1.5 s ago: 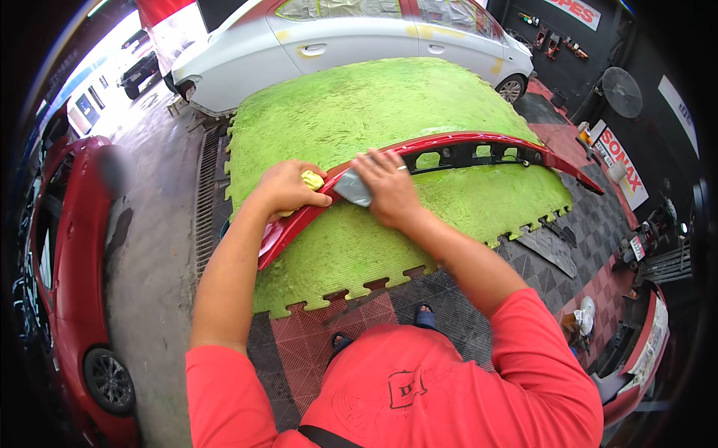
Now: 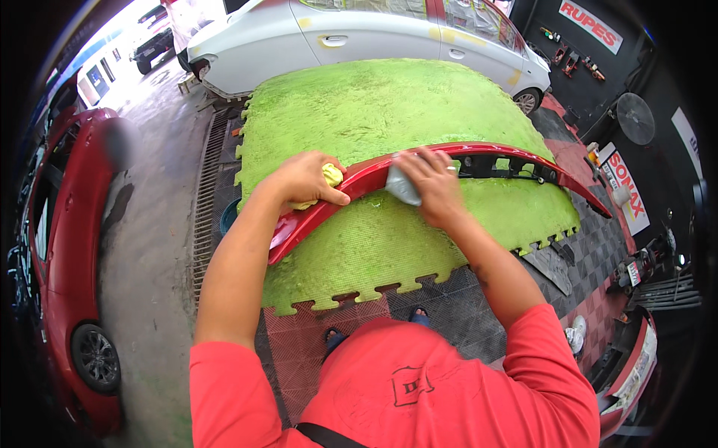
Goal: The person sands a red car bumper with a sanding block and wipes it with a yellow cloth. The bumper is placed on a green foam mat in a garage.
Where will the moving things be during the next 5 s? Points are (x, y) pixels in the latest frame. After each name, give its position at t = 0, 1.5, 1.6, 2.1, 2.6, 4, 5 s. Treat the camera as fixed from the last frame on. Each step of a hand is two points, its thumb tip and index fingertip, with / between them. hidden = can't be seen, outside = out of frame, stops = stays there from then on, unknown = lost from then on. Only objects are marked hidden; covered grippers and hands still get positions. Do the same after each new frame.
red car bumper: (443, 155) (454, 151) (452, 151) (465, 152) (451, 154) (435, 156) (455, 154)
yellow cloth: (331, 175) (308, 180) (305, 178) (309, 179) (315, 179) (335, 175) (334, 176)
gray sanding pad: (403, 186) (471, 164) (443, 164) (547, 174) (544, 173) (454, 167) (425, 172)
left hand: (345, 204)/(338, 175) (323, 205)/(321, 176) (321, 205)/(318, 176) (323, 206)/(320, 178) (330, 205)/(325, 178) (349, 204)/(342, 178) (347, 203)/(342, 177)
right hand: (410, 187)/(392, 160) (491, 171)/(492, 148) (462, 171)/(462, 145) (548, 183)/(553, 166) (546, 183)/(548, 162) (451, 177)/(443, 149) (425, 183)/(415, 153)

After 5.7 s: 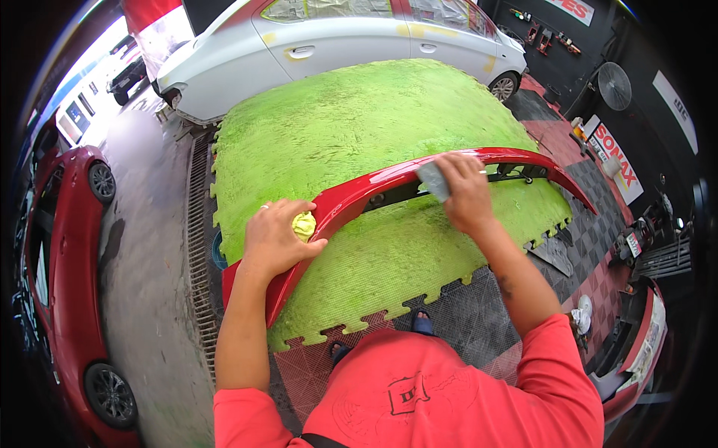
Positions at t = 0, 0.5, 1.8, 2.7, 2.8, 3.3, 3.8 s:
red car bumper: (415, 171) (424, 171) (453, 167) (399, 176) (397, 177) (394, 179) (390, 180)
yellow cloth: (303, 225) (311, 222) (485, 138) (337, 179) stops
gray sanding pad: (434, 179) (480, 168) (525, 162) (483, 160) (452, 163) (446, 163) (439, 162)
left hand: (320, 243)/(310, 209) (324, 243)/(312, 208) (477, 150)/(471, 142) (355, 205)/(326, 166) stops
right hand: (445, 187)/(437, 160) (470, 168)/(464, 152) (522, 166)/(523, 149) (480, 165)/(473, 152) (459, 166)/(451, 156) (441, 165)/(433, 159) (433, 168)/(424, 159)

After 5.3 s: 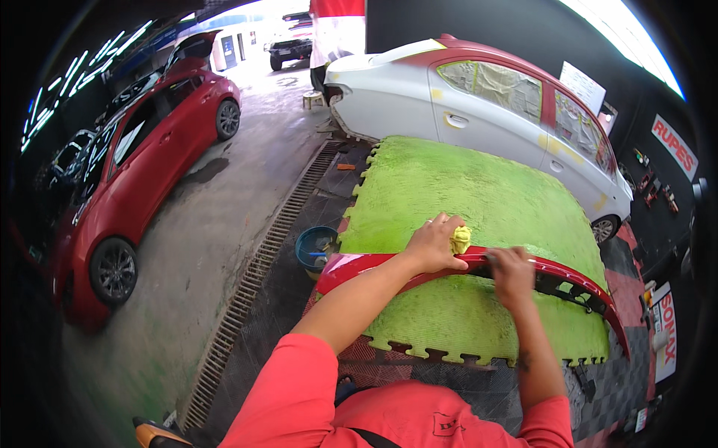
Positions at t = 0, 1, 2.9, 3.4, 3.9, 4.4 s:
red car bumper: (482, 259) (521, 263) (530, 264) stops
yellow cloth: (460, 239) (456, 238) (442, 238) (432, 235) stops
gray sanding pad: (491, 261) (476, 255) (545, 273) (579, 288) (550, 270) (605, 302)
left hand: (464, 269)/(459, 225) (461, 267)/(456, 225) (447, 262)/(446, 225) (435, 258)/(438, 222) stops
right hand: (491, 260)/(491, 252) (485, 256)/(485, 251) (551, 273)/(551, 272) (583, 288)/(583, 285) (554, 276)/(552, 274) (608, 299)/(606, 302)

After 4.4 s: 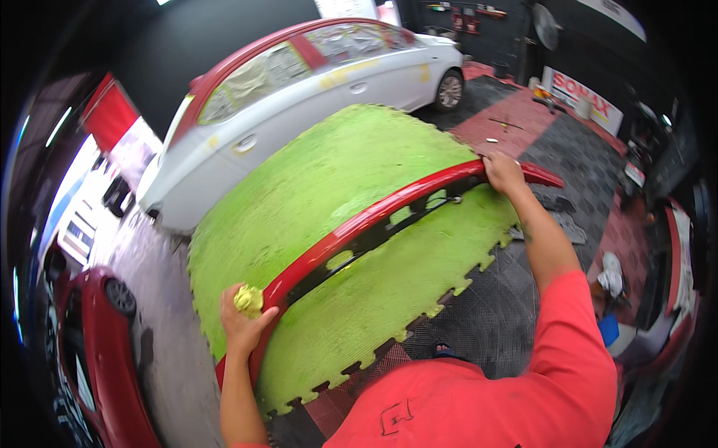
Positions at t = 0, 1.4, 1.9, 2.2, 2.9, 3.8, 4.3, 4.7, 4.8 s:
red car bumper: (353, 230) (267, 298) (252, 325) stops
yellow cloth: (248, 300) (251, 272) (238, 445) outside (213, 392) (259, 337) (266, 349) (291, 358) (272, 357)
gray sanding pad: (486, 162) (286, 268) (284, 375) (238, 445) hidden (254, 329) (265, 335) (246, 342) (239, 344)
left hand: (272, 311)/(241, 288) (268, 286)/(246, 265) (223, 441)/(229, 440) outside (162, 428)/(166, 422) (216, 416)/(220, 418) (221, 436)/(223, 437) (227, 437)/(228, 438) (223, 432)/(225, 433)
right hand: (485, 158)/(488, 160) (295, 277)/(285, 261) (274, 382)/(273, 375) outside/(231, 445) (212, 401)/(217, 387) (255, 336)/(263, 329) (263, 355)/(268, 337) (284, 356)/(288, 355) (268, 357)/(271, 348)

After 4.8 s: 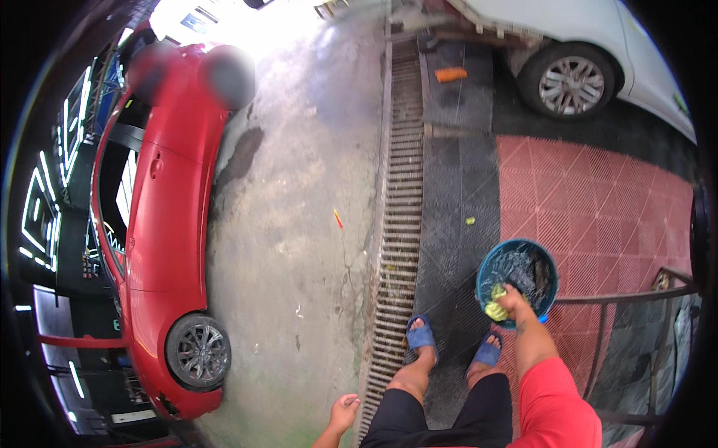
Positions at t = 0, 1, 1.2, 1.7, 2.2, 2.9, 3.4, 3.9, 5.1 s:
yellow cloth: (497, 304) (412, 433) (423, 445) outside outside hidden hidden hidden hidden
gray sanding pad: (505, 295) outside outside hidden outside hidden hidden hidden hidden
left hand: (358, 400)/(357, 396) (395, 406)/(449, 394) (397, 426)/(428, 430) outside outside unknown
right hand: (494, 303)/(499, 285) outside/(424, 433) outside unknown

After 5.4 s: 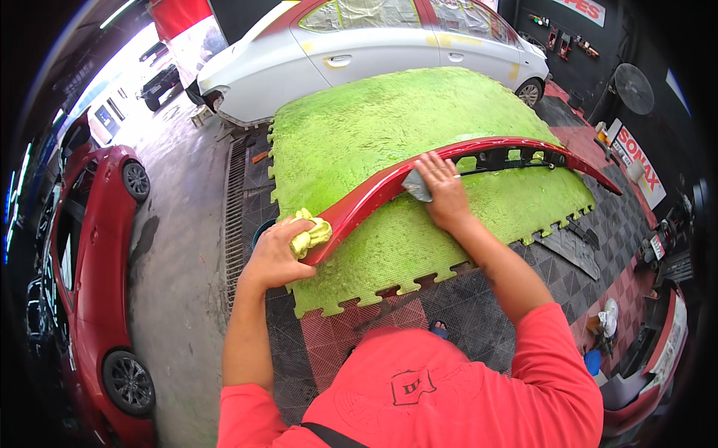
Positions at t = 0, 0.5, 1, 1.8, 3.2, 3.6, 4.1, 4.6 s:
red car bumper: (443, 155) (442, 157) (431, 164) (426, 165) (441, 162) (440, 163) (436, 162) (428, 166)
yellow cloth: (311, 233) (312, 235) (315, 234) (314, 239) (316, 254) (317, 253) (308, 256) (304, 257)
gray sanding pad: (417, 186) (406, 192) (360, 256) (354, 287) (395, 183) (384, 189) (388, 189) (419, 169)
left hand: (308, 267)/(307, 228) (312, 268)/(310, 229) (316, 268)/(315, 223) (318, 271)/(320, 224) (337, 293)/(318, 231) (337, 291)/(319, 230) (328, 291)/(313, 236) (325, 294)/(310, 238)
right hand: (428, 191)/(416, 160) (417, 198)/(398, 172) (368, 261)/(340, 229) (364, 290)/(324, 264) (411, 188)/(385, 169) (400, 195)/(376, 175) (407, 190)/(398, 167) (438, 172)/(432, 159)

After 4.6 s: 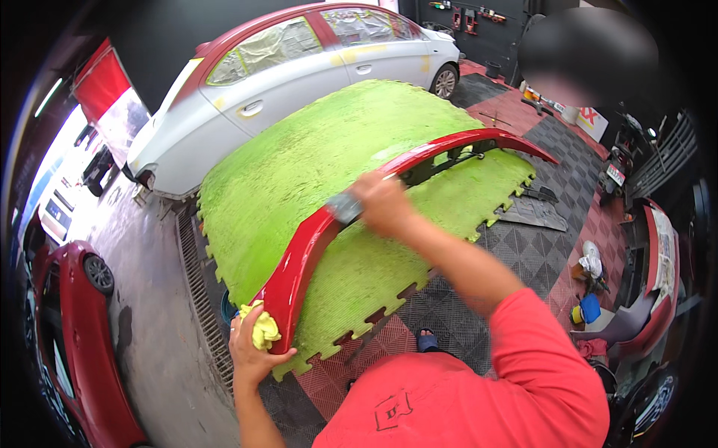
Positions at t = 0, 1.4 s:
red car bumper: (359, 193) (319, 224)
yellow cloth: (261, 327) (273, 317)
gray sanding pad: (344, 207) (323, 265)
left hand: (293, 354)/(260, 309) (294, 345)/(259, 292)
right hand: (364, 204)/(354, 193) (326, 259)/(304, 251)

